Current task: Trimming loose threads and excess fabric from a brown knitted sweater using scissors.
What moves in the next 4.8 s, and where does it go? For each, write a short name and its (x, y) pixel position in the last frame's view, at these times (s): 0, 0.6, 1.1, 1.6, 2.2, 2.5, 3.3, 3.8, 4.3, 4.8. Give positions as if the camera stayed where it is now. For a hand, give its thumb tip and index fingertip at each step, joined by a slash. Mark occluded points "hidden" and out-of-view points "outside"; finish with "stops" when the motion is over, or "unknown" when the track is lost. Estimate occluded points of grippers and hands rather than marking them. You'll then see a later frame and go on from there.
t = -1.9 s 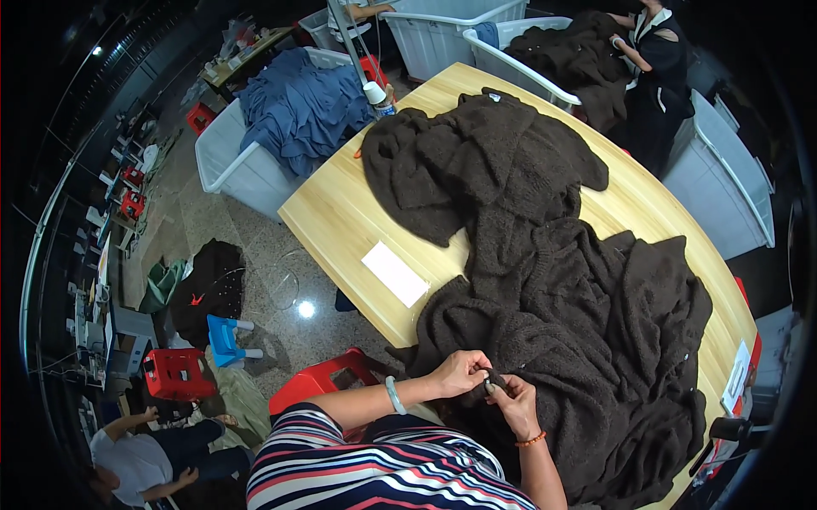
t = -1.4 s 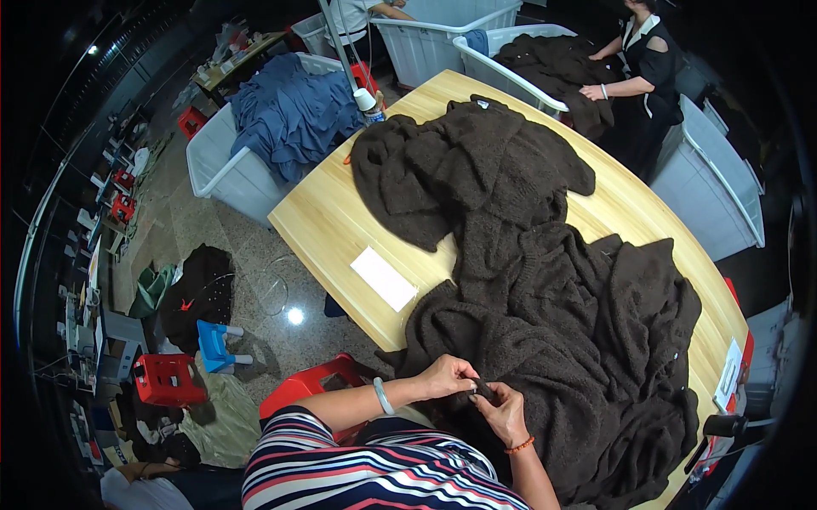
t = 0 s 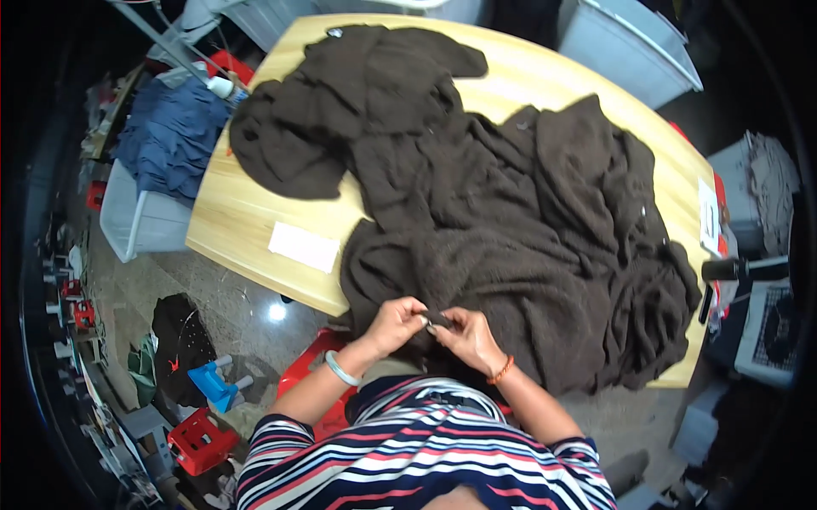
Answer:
brown knitted cardigan with buttons: (466, 287) (468, 287) (471, 284) (471, 288) (476, 296) (474, 300) (449, 286) (449, 275) (468, 295) (469, 290)
left hand: (424, 317)/(427, 314) (418, 321)/(424, 316) (419, 315)/(423, 311) (420, 314)/(422, 307) (414, 318)/(418, 312) (414, 320)/(418, 314) (439, 324)/(443, 320) (449, 321)/(448, 315) (427, 334)/(432, 329) (433, 322)/(439, 316)
right hand: (432, 329)/(434, 323) (436, 330)/(435, 323) (436, 328)/(434, 319) (438, 319)/(438, 314) (433, 330)/(435, 320) (434, 325)/(431, 323) (454, 329)/(450, 321) (468, 317)/(461, 311) (449, 341)/(440, 333) (441, 336)/(441, 334)

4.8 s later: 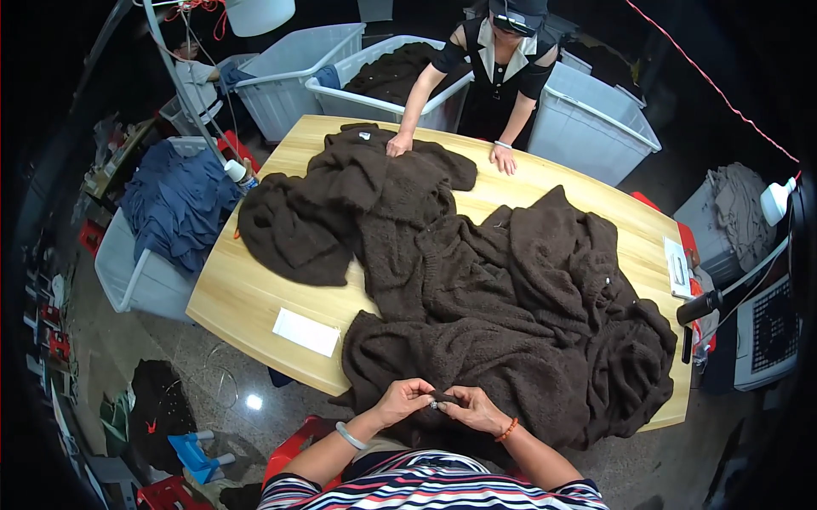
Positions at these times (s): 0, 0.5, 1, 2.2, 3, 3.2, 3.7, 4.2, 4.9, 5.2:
brown knitted cardigan with buttons: (462, 367) (460, 367) (464, 366) (477, 364) (480, 366) (479, 368) (481, 377) (487, 367) (474, 375) (474, 371)
left hand: (431, 397)/(436, 392) (425, 410)/(427, 395) (421, 402)/(431, 372) (419, 372)/(416, 370) (422, 384)/(425, 381) (419, 387)/(422, 382) (416, 385)/(419, 384) (417, 390)/(420, 388) (420, 395)/(422, 383) (440, 402)/(444, 396)
right hand: (439, 407)/(439, 406) (429, 403)/(430, 405) (443, 405)/(441, 396) (426, 399)/(425, 390) (430, 390)/(430, 377) (428, 391)/(429, 382) (434, 397)/(429, 388) (435, 396)/(429, 391) (452, 405)/(454, 400) (457, 403)/(455, 397)

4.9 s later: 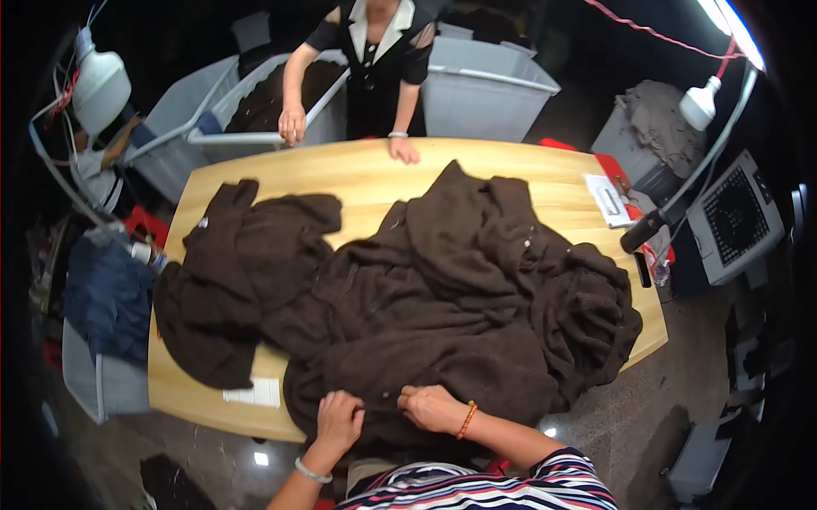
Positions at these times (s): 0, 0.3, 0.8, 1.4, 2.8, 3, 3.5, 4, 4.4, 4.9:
brown knitted cardigan with buttons: (415, 380) (411, 378) (423, 374) (442, 380) (442, 383) (438, 377) (433, 377) (442, 376) (451, 375) (442, 377)
left hand: (369, 415)/(366, 404) (390, 417)/(391, 411) (392, 395)/(392, 389) (375, 399)/(376, 400) (374, 405)/(378, 403) (380, 403)/(383, 402) stops
right hand: (404, 416)/(404, 410) (403, 417)/(398, 411) (402, 415)/(398, 407) (387, 409)/(388, 401) (392, 412)/(395, 408) (397, 411)/(394, 405) (407, 416)/(398, 408) (397, 412)/(398, 409) (394, 410)/(398, 414) (410, 394)/(409, 392)

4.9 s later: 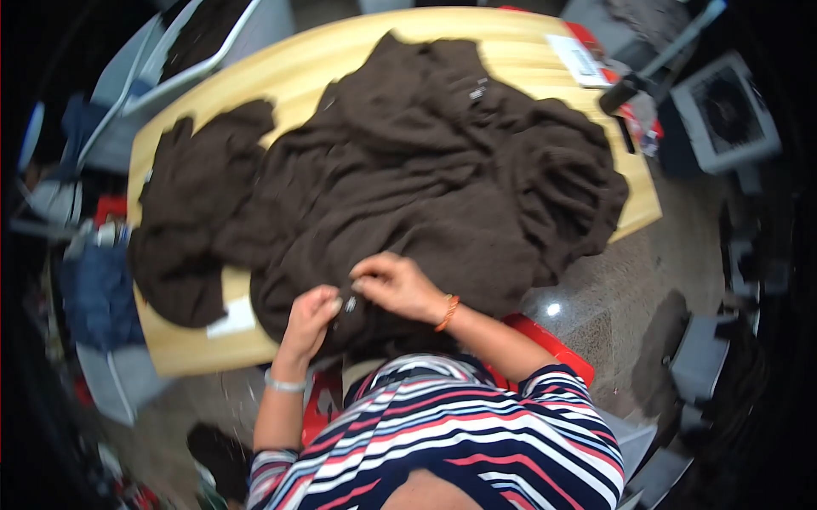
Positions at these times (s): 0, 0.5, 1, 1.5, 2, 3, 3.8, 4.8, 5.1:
brown knitted cardigan with buttons: (393, 261) (379, 271) (381, 274) (374, 277) (367, 278) (408, 274) (418, 275) (397, 264) (382, 264)
left hand: (337, 305)/(339, 300) (337, 304)/(338, 296) (349, 321)/(348, 318) (316, 323)/(310, 315) (339, 334)/(330, 323) (332, 318)/(331, 316) (336, 280)/(336, 274) (348, 289)/(345, 283) (355, 286)/(351, 283)
right hand: (359, 286)/(360, 284) (354, 309)/(356, 297) (361, 323)/(361, 317) (364, 284)/(343, 250) (372, 325)/(370, 314) (346, 323)/(343, 320) (352, 306)/(342, 299) (351, 311)/(350, 304) (363, 310)/(360, 304)

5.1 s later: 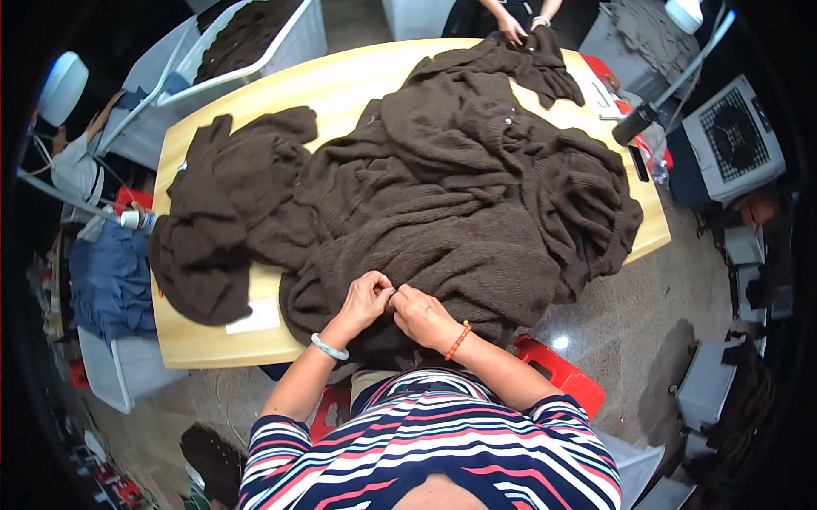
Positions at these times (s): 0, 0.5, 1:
right hand: (398, 312)/(395, 306) (399, 303)/(393, 288) (395, 300)/(389, 285)

